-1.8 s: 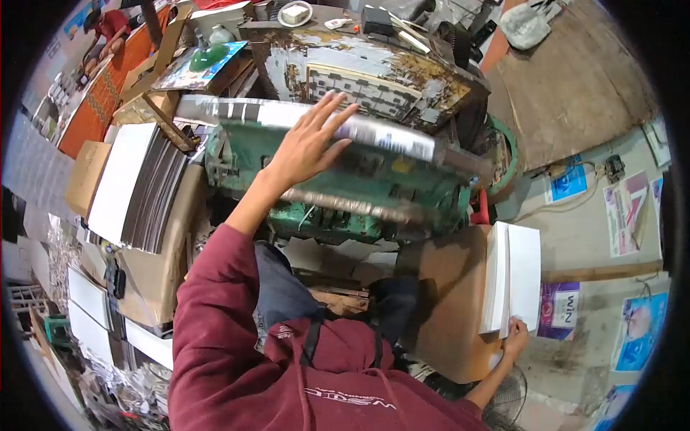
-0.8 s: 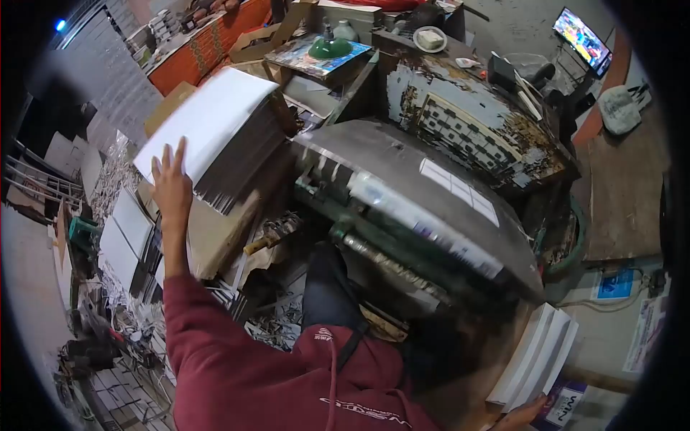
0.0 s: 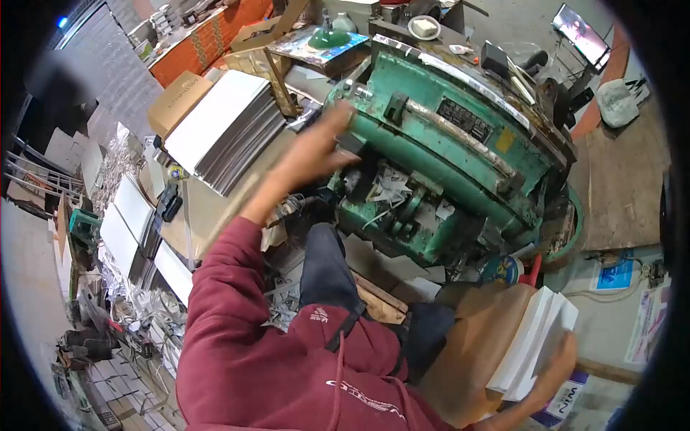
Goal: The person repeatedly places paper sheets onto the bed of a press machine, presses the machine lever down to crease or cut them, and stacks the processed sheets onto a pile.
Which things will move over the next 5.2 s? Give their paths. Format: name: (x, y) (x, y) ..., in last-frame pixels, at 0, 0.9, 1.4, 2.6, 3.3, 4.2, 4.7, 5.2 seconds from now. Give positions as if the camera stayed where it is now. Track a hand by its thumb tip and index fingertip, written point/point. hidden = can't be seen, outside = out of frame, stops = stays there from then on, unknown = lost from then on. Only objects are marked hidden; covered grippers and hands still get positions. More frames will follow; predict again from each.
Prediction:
white paperboard sheet: (552, 343) (541, 174) (431, 194) hidden hidden (322, 137) (220, 108) (222, 112)
white paperboard sheet: hidden (562, 355) (562, 355) (555, 345) (559, 345) (549, 342) (550, 341) (552, 348)
left hand: (355, 156)/(354, 111) (467, 144)/(486, 142) (374, 243)/(375, 217) (420, 260)/(432, 250) (446, 170)/(457, 156) (209, 175)/(234, 140) (197, 153)/(191, 134) (206, 145)/(183, 138)
right hand: (563, 348)/(569, 334) (588, 280)/(595, 257) (471, 248)/(472, 234) (517, 393)/(521, 394) (528, 396)/(531, 394) (516, 397)/(519, 392) (510, 398)/(521, 390) (533, 414)/(537, 409)

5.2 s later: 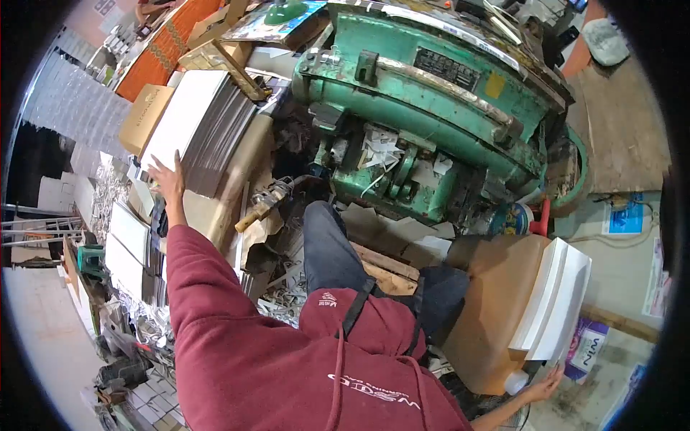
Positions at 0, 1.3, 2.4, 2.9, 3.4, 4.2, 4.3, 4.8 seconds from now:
white paperboard sheet: (571, 305) (418, 155) (462, 235) (435, 235) (521, 151) (478, 126) (478, 126) hidden
left hand: (178, 154)/(154, 154) (334, 247)/(313, 231) (439, 174)/(431, 149) (408, 175)/(420, 163) (406, 146)/(427, 135) (380, 219)/(380, 189) (391, 226)/(395, 197) (413, 222)/(425, 213)
right hand: (558, 375)/(562, 368) (504, 194)/(496, 189) (546, 255)/(546, 250) (526, 258)/(525, 252) (573, 266)/(578, 257) (509, 185)/(516, 171) (542, 203)/(550, 191) (533, 353)/(544, 354)

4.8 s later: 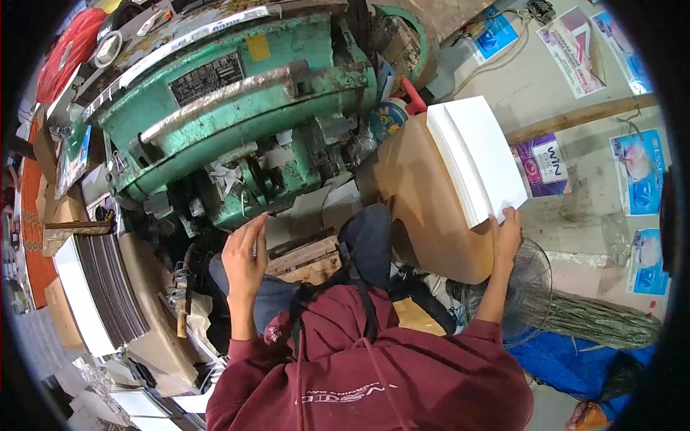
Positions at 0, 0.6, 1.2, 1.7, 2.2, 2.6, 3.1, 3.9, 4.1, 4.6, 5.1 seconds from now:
white paperboard sheet: hidden hidden (226, 120) (242, 276) (59, 307) (80, 302) (78, 317) (78, 317) (78, 317) (78, 317) hidden
white paperboard sheet: (488, 154) (490, 152) (501, 113) (221, 167) hidden hidden hidden (223, 148) (244, 237) (45, 323) (76, 304)
white paperboard sheet: hidden hidden (491, 160) (491, 160) (491, 160) (487, 150) (489, 150) (392, 78) (252, 175) (209, 130) hidden
white paperboard sheet: hidden hidden hidden hidden hidden hidden hidden (489, 165) (489, 165) (489, 165) (486, 149)
left hand: (260, 232)/(262, 216) (270, 230)/(273, 213) (182, 137)/(171, 119) (205, 322)/(204, 286) (99, 354)/(81, 340) (104, 321)/(92, 325) (126, 247)/(108, 233) (216, 189)/(192, 162) (244, 282)/(218, 238) (83, 392)/(57, 371) (103, 338)/(89, 329)
right hand: (493, 219)/(505, 212) (502, 213)/(505, 210) (549, 172)/(545, 164) (313, 136)/(308, 136) (410, 102)/(423, 79) (494, 210)/(509, 205) (505, 208)/(507, 207) (500, 129)/(493, 121) (372, 125)/(363, 126) (336, 105)/(351, 63) (492, 195)/(513, 191)

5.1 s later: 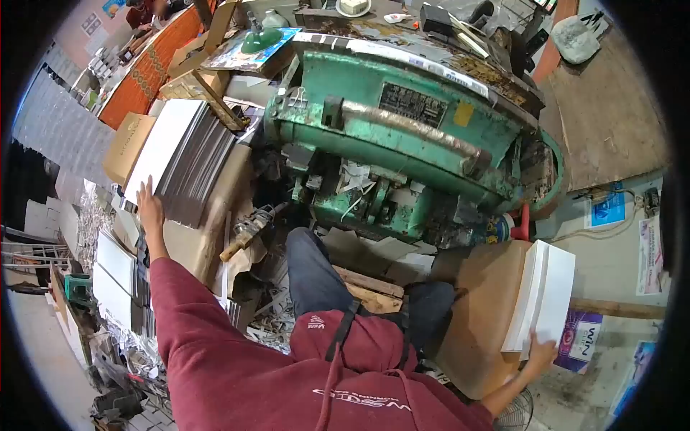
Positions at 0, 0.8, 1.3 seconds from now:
white paperboard sheet: (555, 295) (556, 298) (580, 282)
left hand: (154, 194)/(149, 175) (337, 147)/(348, 130) (375, 142)/(369, 112)
right hand: (536, 333)/(551, 340) (534, 351)/(536, 351) (579, 333)/(580, 326)

